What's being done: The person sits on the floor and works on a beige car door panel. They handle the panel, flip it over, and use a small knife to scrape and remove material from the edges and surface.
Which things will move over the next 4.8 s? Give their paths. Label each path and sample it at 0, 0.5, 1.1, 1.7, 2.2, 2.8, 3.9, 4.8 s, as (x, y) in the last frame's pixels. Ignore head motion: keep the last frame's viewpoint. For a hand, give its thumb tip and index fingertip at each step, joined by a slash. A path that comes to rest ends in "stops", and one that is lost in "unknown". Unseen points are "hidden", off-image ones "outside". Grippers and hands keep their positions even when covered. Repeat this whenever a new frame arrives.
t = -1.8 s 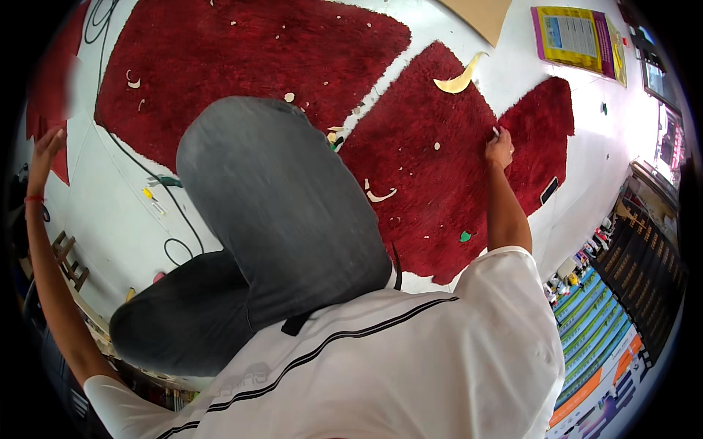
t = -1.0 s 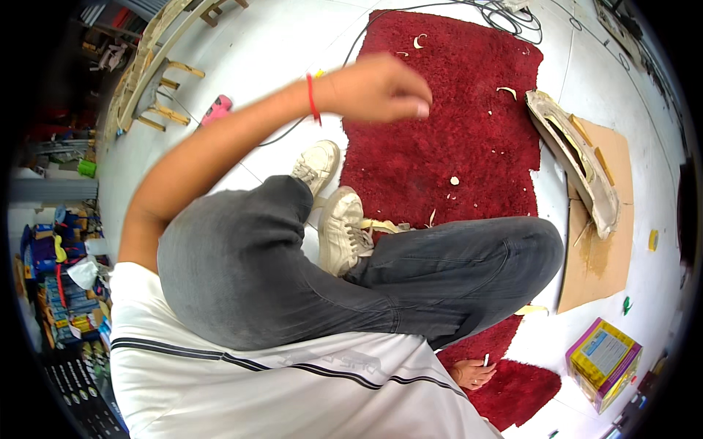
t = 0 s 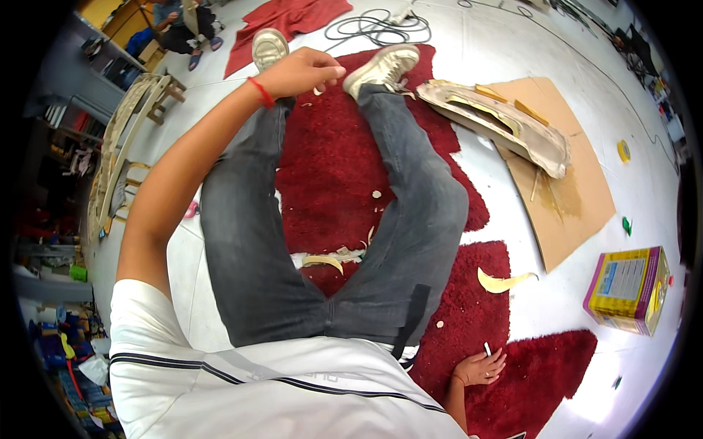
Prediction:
beige car door panel: (494, 123) (499, 123) (513, 45) (357, 144) (355, 153) (344, 157) (355, 169) (347, 171)
small knife: (488, 349) (484, 351) (501, 345) (473, 121) (443, 134) (393, 170) (332, 196) (334, 202)
left hand: (344, 73)/(342, 78) (444, 100)/(452, 114) outside (324, 176)/(341, 176) (296, 142)/(299, 154) (289, 151)/(296, 153) (320, 141)/(322, 154) (331, 170)/(337, 168)
right hand: (488, 353)/(503, 350) (484, 356)/(501, 353) (501, 352)/(512, 350) (465, 131)/(464, 126) (438, 141)/(436, 138) (370, 177)/(368, 176) (340, 196)/(349, 204) (342, 207)/(351, 215)

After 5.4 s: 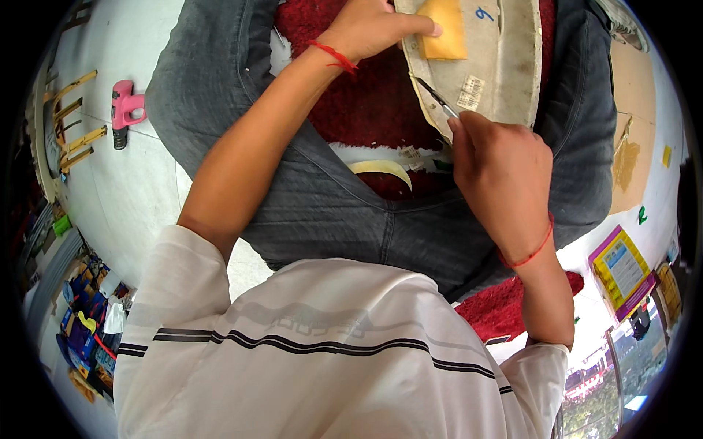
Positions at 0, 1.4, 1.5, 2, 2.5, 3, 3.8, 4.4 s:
beige car door panel: (478, 57) (449, 71) (449, 75) (469, 75) (469, 75) (469, 75) outside outside
small knife: (443, 104) (480, 91) (481, 94) (549, 278) (498, 281) (507, 281) outside (439, 14)
left hand: (434, 27)/outside (422, 116)/(419, 120) (419, 117)/(418, 120) (390, 189)/(379, 189) (388, 199)/(369, 193) (431, 199)/(413, 188) (438, 52)/(427, 36) (388, 30)/(383, 33)
right hand: (459, 124)/(475, 144) (491, 117)/(482, 116) (500, 124)/(491, 121) (544, 268)/(532, 280) (484, 276)/(481, 295) (499, 273)/(491, 292) outside (460, 31)/(457, 36)

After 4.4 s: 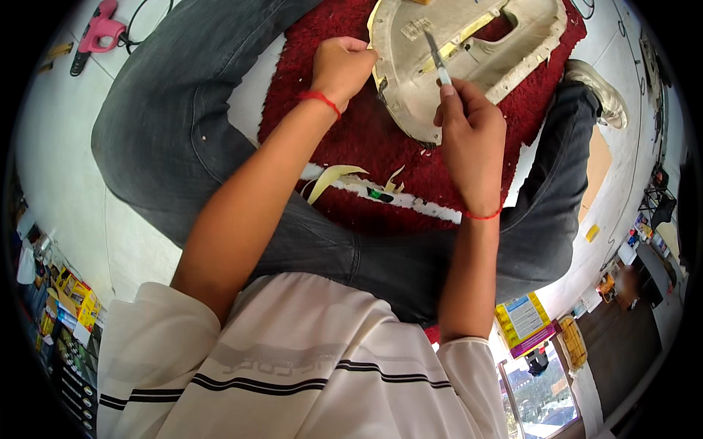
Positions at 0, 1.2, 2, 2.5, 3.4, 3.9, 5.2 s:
beige car door panel: (470, 49) (471, 71) (474, 62) (488, 48) (478, 58) (477, 62) (485, 60)
small knife: (439, 66) (424, 114) (408, 79) (405, 71) (406, 75) (404, 79) (406, 85)
left hand: (381, 52)/(374, 52) (387, 75)/(380, 80) (389, 80)/(383, 85) (391, 85)/(389, 89) (391, 85)/(389, 90) (389, 79)/(385, 83) (384, 78)/(381, 81)
right hand: (450, 89)/(443, 90) (441, 131)/(441, 137) (427, 91)/(438, 102) (430, 72)/(438, 74) (432, 90)/(439, 96) (430, 94)/(436, 100) (428, 88)/(431, 89)

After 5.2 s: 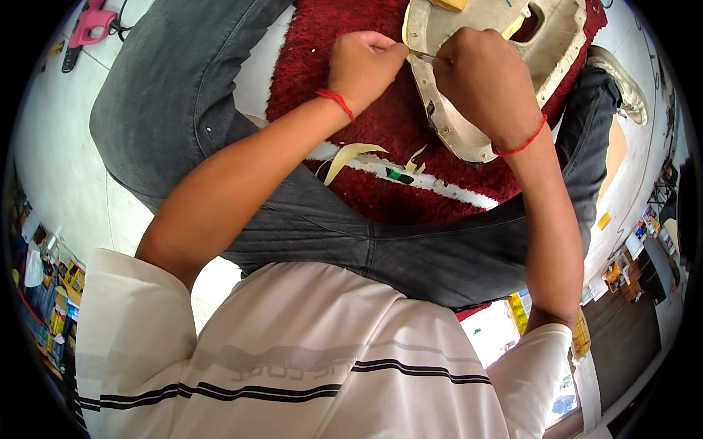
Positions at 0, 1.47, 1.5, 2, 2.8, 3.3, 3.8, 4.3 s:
beige car door panel: (511, 35) (497, 76) (497, 76) (498, 74) (497, 82) (503, 89) (502, 86) (502, 83)
small knife: (428, 57) (444, 110) (443, 110) (440, 110) (450, 142) (445, 131) stops
left hand: (403, 50)/(398, 53) (417, 75)/(405, 75) (418, 76)/(406, 76) (424, 79)/(414, 71) (436, 98)/(403, 92) (421, 104)/(409, 99) (416, 118)/(402, 103) (424, 117)/(417, 103)
right hand: (453, 61)/(456, 62) (462, 124)/(461, 124) (462, 124)/(462, 126) (458, 122)/(461, 129) (465, 158)/(470, 169) (460, 146)/(469, 157) (470, 155)/(477, 163) (469, 154)/(477, 159)

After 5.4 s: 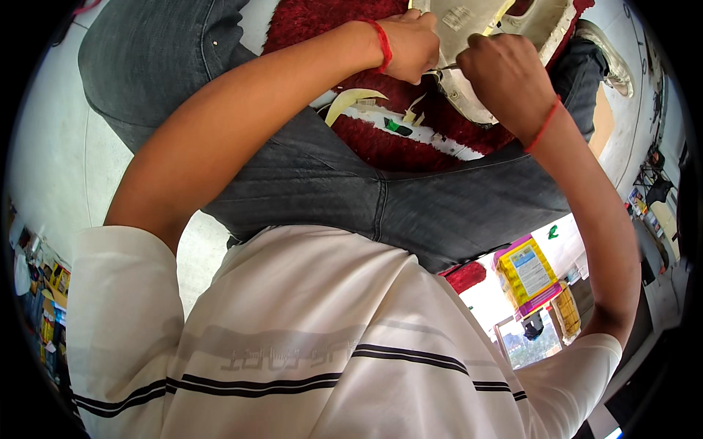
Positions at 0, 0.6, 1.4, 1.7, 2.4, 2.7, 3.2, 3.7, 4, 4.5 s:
beige car door panel: (500, 22) (496, 24) (494, 33) stops
small knife: (448, 67) (443, 73) (458, 84) (450, 77) (460, 92) (473, 92) (458, 89) (452, 87) (453, 86) (458, 88)
left hand: (412, 75)/(410, 67) (414, 75)/(413, 66) (420, 82)/(416, 73) (418, 80)/(415, 72) (424, 88)/(421, 80) (425, 90)/(421, 82) (424, 89)/(420, 80) (424, 83)/(427, 79) (423, 82)/(423, 80) (428, 85)/(428, 77)
right hand: (474, 63)/(472, 67) (471, 74)/(470, 79) (481, 98)/(483, 106) (476, 89)/(476, 93) (481, 104)/(483, 109) (496, 121)/(498, 123) (482, 112)/(479, 110) (470, 96)/(473, 101) (471, 85)/(472, 86) (471, 90)/(478, 82)

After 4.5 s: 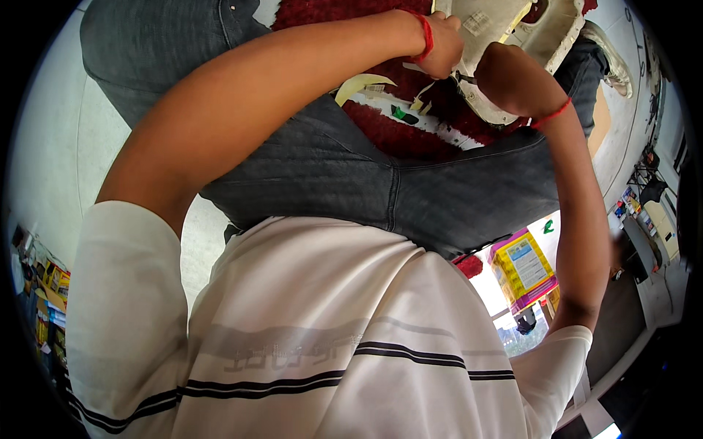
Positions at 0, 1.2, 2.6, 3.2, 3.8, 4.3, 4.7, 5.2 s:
beige car door panel: (507, 29) (501, 49) (499, 63) (495, 70) (493, 68) (464, 35) (470, 27) (475, 22)
small knife: (467, 79) (472, 84) (477, 98) (520, 97) (503, 115) (509, 95) (497, 74) (473, 50)
left hand: (438, 74)/(436, 66) (433, 68)/(428, 68) (418, 68)/(404, 50) (464, 92)/(452, 96) (456, 97)/(450, 101) (428, 41)/(422, 43) (434, 45)/(422, 55) (419, 41)/(421, 50)
right hand: (480, 81)/(486, 74) (495, 87)/(495, 91) (508, 102)/(495, 92) (536, 116)/(535, 113) (517, 134)/(516, 128) (521, 121)/(518, 113) (508, 100)/(503, 95) (478, 78)/(467, 79)

